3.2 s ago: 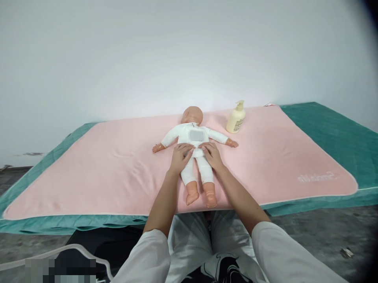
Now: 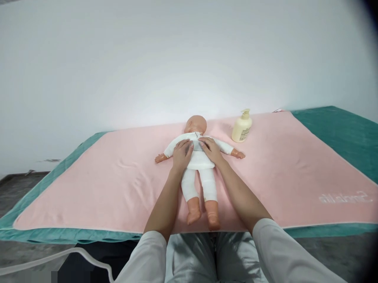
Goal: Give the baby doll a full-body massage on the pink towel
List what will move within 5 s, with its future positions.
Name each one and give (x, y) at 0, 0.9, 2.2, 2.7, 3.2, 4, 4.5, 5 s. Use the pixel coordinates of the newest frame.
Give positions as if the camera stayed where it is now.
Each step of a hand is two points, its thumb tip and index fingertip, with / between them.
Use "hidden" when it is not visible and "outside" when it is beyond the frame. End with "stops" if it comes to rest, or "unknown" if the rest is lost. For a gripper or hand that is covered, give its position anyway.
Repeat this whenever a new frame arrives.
left hand: (192, 145)/(193, 142) (193, 139)/(195, 140) (198, 142)/(197, 139) (191, 145)/(194, 147) (195, 158)/(197, 164) (195, 157)/(198, 160) (196, 157)/(199, 160) (194, 157)/(198, 156)
right hand: (201, 143)/(197, 141) (200, 144)/(198, 139) (199, 144)/(196, 140) (204, 148)/(201, 144) (206, 161)/(202, 163) (205, 160)/(200, 160) (206, 157)/(201, 160) (204, 160)/(200, 159)

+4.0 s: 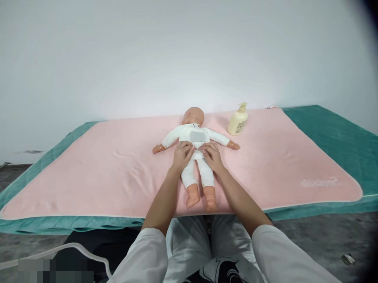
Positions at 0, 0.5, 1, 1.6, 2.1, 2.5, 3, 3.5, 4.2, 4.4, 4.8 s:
left hand: (194, 147)/(196, 150) (195, 147)/(197, 150) (192, 147)/(196, 146) (194, 147)/(197, 148) (196, 136)/(194, 145) (193, 134)/(195, 133) (193, 132)/(193, 135) (192, 132)/(193, 132) stops
right hand: (203, 150)/(198, 150) (204, 147)/(199, 150) (203, 150)/(198, 149) (205, 145)/(200, 148) (202, 137)/(201, 144) (202, 128)/(198, 133) (201, 130)/(199, 136) (200, 128)/(197, 128) (198, 130)/(195, 130) stops

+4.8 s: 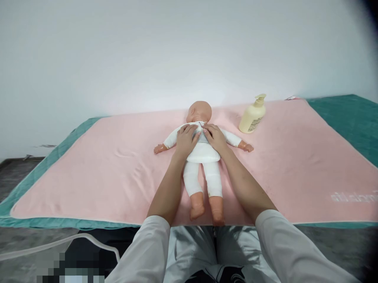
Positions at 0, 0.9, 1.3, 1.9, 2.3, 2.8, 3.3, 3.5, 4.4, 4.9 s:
left hand: (199, 133)/(198, 127) (192, 135)/(196, 137) (197, 150)/(201, 156) (201, 148)/(202, 156) (198, 145)/(200, 153) (200, 146)/(202, 153) (198, 146)/(201, 149) (198, 146)/(201, 149) (198, 145)/(201, 144) (199, 145)/(202, 146)
right hand: (203, 129)/(200, 128) (215, 133)/(209, 130) (212, 154)/(206, 157) (208, 153)/(205, 158) (210, 153)/(205, 155) (209, 149)/(205, 152) (210, 150)/(204, 149) (210, 149)/(204, 149) stops

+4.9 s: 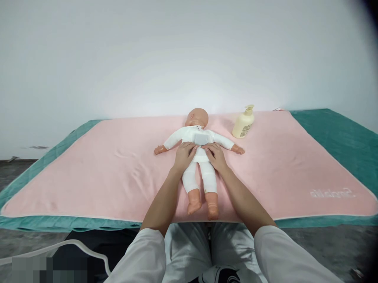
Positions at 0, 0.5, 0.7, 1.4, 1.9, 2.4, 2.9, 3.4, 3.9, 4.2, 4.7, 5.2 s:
left hand: (197, 147)/(199, 147) (194, 146)/(197, 144) (195, 146)/(197, 143) (196, 147)/(197, 140) (197, 147)/(198, 141) (197, 142)/(198, 135) (199, 139)/(200, 137) (199, 140)/(199, 135) stops
right hand: (206, 148)/(201, 149) (206, 149)/(202, 145) (206, 149)/(201, 145) (205, 144)/(200, 142) (204, 144)/(199, 141) (203, 139)/(198, 137) (202, 139)/(197, 137) (201, 139)/(197, 135) stops

